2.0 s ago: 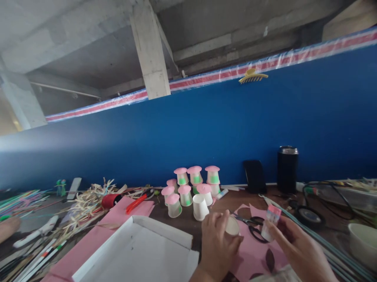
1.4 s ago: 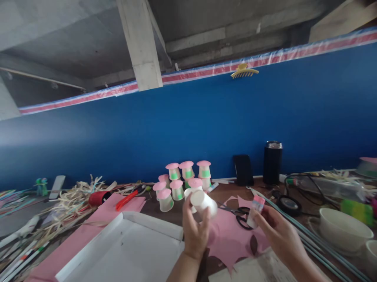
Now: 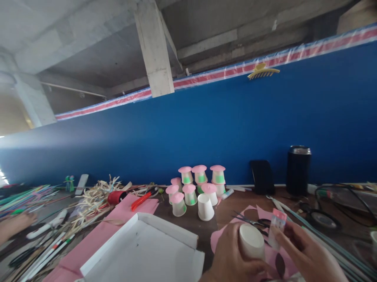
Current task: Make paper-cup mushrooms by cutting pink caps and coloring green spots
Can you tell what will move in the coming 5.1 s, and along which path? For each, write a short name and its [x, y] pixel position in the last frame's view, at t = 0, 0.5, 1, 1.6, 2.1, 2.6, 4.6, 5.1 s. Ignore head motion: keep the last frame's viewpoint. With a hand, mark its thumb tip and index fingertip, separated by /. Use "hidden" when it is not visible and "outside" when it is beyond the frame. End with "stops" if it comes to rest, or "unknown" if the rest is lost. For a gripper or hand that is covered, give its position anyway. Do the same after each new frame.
white paper cup: [252, 242] [241, 238] [234, 235] [238, 238] [237, 238] [228, 229] [236, 233] [236, 234]
small glue bottle with pink cap: hidden [278, 227] [300, 226] [311, 239] [299, 235] [282, 224] stops
white marker with green end: hidden hidden hidden hidden hidden hidden [271, 232] [263, 237]
left hand: [271, 273]/[249, 229] [249, 240]/[241, 226] [227, 221]/[225, 211] [234, 225]/[231, 214] [234, 226]/[231, 215] [231, 225]/[220, 211] [231, 221]/[232, 216] [242, 233]/[237, 223]

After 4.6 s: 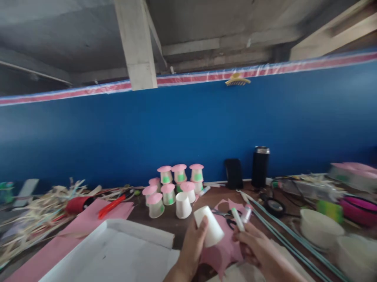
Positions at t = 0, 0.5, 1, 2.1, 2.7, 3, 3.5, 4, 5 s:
white paper cup: [209, 226] [209, 227] [219, 215] [200, 207] [200, 206] [203, 210] [204, 213] [206, 213] hidden
white marker with green end: [238, 220] [231, 226] [241, 222] [251, 225] [241, 226] [239, 231] [234, 238] [233, 235] [234, 233]
left hand: [205, 215]/[207, 210] [214, 225]/[211, 216] [200, 212]/[214, 224] [196, 216]/[194, 215] [197, 213]/[196, 212] [198, 216]/[198, 215] [201, 217]/[202, 218] [205, 219]/[205, 220] unknown
right hand: [234, 233]/[235, 233] [223, 235]/[225, 238] [230, 226]/[233, 227] [236, 222]/[231, 210] [226, 219]/[224, 205] [224, 226]/[219, 213] [220, 229]/[215, 215] [218, 229]/[215, 218] [220, 228]/[216, 218]

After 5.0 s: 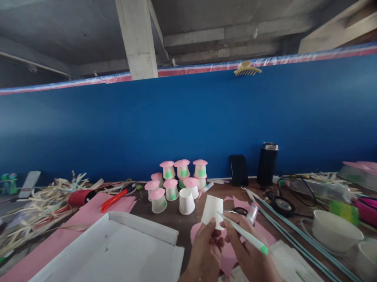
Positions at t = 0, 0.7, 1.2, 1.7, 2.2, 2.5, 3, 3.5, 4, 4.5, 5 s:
right hand: [228, 228]/[224, 217] [228, 226]/[223, 216] [229, 226]/[225, 217] [229, 226]/[225, 217] [230, 223]/[227, 215] [232, 224]/[228, 217] [230, 225]/[226, 218] [228, 226]/[225, 220] [227, 229]/[223, 225] [224, 230]/[220, 229] [222, 231]/[219, 231]

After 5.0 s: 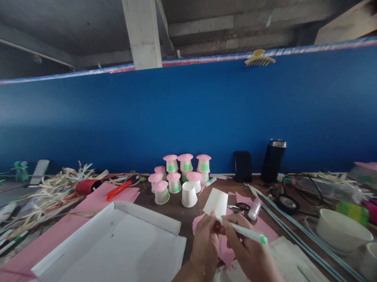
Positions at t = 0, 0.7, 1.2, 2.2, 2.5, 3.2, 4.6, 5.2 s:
white paper cup: [216, 204] [218, 199] [227, 198] [230, 201] [235, 203] [237, 235] stops
white marker with green end: [245, 232] [255, 233] [255, 217] [255, 206] [268, 203] [255, 203] [212, 213] [214, 211]
left hand: [215, 211]/[222, 225] [204, 207]/[205, 208] [206, 207]/[208, 209] [208, 210]/[209, 211] [212, 211]/[212, 214] [212, 219]/[208, 220] [204, 203]/[209, 211] [206, 204]/[210, 212]
right hand: [225, 224]/[221, 225] [237, 221]/[233, 208] [238, 207]/[234, 210] [250, 198]/[248, 208] [260, 195]/[257, 206] [249, 196]/[251, 214] [247, 211]/[241, 204] [246, 214]/[238, 205]

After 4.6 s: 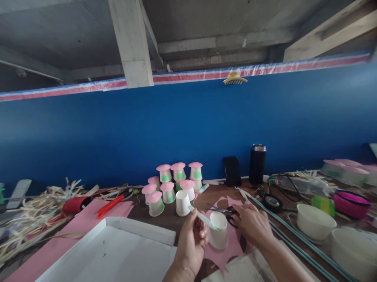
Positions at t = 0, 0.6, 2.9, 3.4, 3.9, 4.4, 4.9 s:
white marker with green end: [203, 219] [205, 216] [201, 211] [199, 210] [197, 208] [188, 204] [188, 205]
black-handled scissors: [229, 213] [227, 214] [248, 199] [250, 199] [251, 199] [219, 220] [218, 220]
right hand: [237, 214]/[232, 207] [237, 217]/[229, 209] [246, 202]/[247, 197] unknown

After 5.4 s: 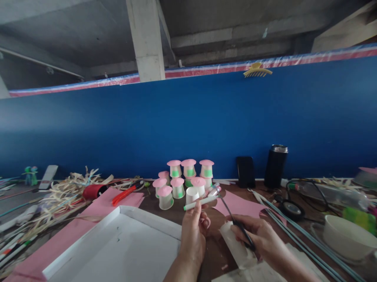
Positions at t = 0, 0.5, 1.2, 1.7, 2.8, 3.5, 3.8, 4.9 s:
right hand: [231, 226]/[229, 230] [232, 226]/[228, 227] [231, 227]/[232, 234] [231, 226]/[229, 232] [230, 226]/[227, 229] [231, 225]/[228, 229] [231, 224]/[226, 223] [232, 225]/[226, 221]

